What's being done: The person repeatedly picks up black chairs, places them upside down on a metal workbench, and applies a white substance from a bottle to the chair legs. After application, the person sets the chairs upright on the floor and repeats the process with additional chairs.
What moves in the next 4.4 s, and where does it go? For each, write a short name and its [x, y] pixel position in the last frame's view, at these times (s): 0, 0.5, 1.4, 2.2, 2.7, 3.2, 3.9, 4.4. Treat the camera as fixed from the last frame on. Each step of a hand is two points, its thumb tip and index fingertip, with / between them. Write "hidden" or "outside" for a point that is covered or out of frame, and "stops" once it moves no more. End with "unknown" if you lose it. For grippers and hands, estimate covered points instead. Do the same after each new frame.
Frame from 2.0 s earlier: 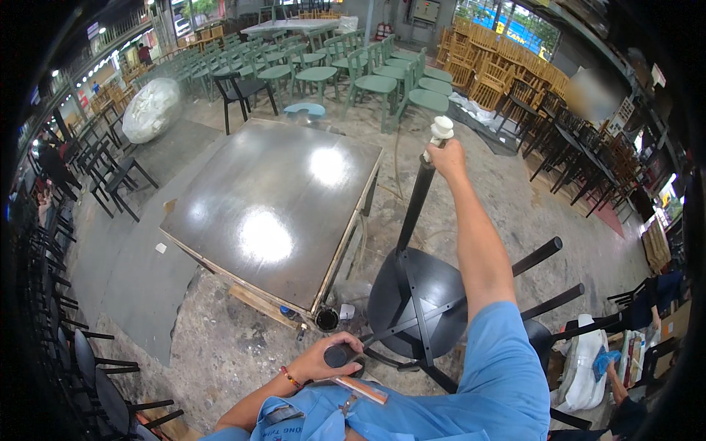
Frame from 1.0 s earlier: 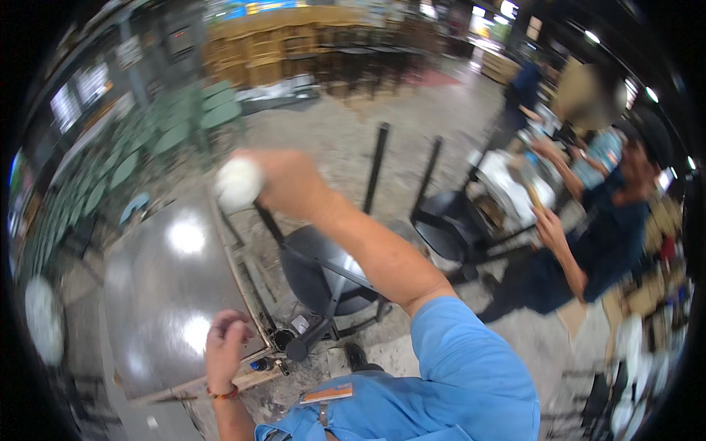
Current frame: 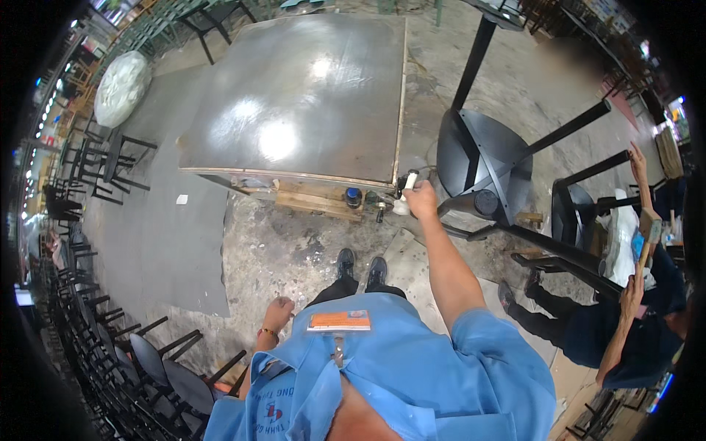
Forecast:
left hand: [295, 302]/[293, 298] [280, 320]/[281, 321] [169, 272]/[175, 272] [140, 258]/[144, 259] [94, 211]/[97, 214] [105, 203]/[109, 207] [89, 184]/[91, 190] [84, 159]/[80, 155]
right hand: [405, 192]/[414, 187] [405, 181]/[408, 179] [200, 191]/[198, 188] [125, 168]/[129, 168] [128, 153]/[131, 155] [89, 142]/[95, 138] [86, 143]/[87, 143] [90, 117]/[93, 116]

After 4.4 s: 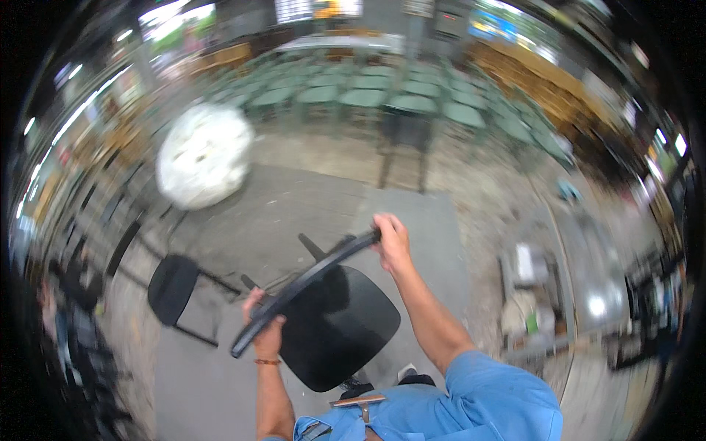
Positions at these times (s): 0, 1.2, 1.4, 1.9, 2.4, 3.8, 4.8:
black wooden chair: [333, 322] [644, 279] [647, 271] [651, 256] [647, 230] [645, 231] [671, 277]
right hand: [376, 216]/[374, 219] [635, 329]/[634, 333] [642, 319]/[642, 322] [656, 288]/[654, 282] [658, 252]/[656, 245] [658, 238]/[655, 239] [649, 315]/[648, 311]

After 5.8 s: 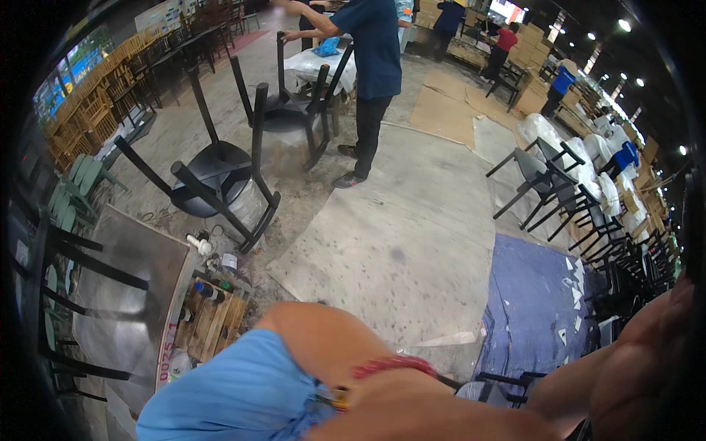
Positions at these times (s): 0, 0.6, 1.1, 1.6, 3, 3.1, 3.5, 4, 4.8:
left hand: outside [560, 154]/[559, 167] [554, 99]/[550, 107] [514, 61]/[514, 64] [556, 81]/[557, 82] [557, 101]/[557, 102] [545, 117]/[542, 117] [586, 155]/[585, 157] [618, 192]/[616, 191]
right hand: [530, 357]/[557, 340] [512, 131]/[517, 116] [553, 93]/[555, 84] unknown

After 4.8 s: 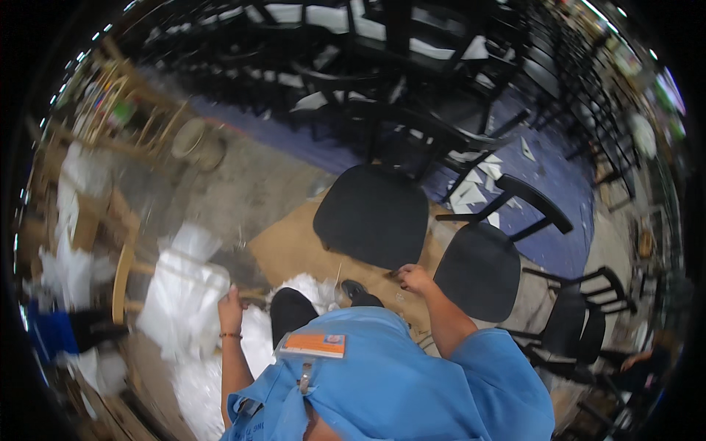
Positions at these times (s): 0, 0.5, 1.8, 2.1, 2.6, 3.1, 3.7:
black wooden chair: [373, 213] [373, 213] [350, 216] [358, 273] [354, 203] [374, 193] hidden
left hand: [235, 284]/[244, 296] [226, 199]/[227, 205] [254, 140]/[255, 144] [264, 147]/[263, 152] [266, 130]/[267, 134] [213, 139]/[213, 143] [153, 113]/[156, 111]
right hand: [398, 276]/[396, 277] [371, 312]/[373, 311] [384, 216]/[377, 220] [358, 314]/[352, 324] [400, 154]/[402, 160] [380, 146]/[378, 153] [276, 148]/[279, 152]

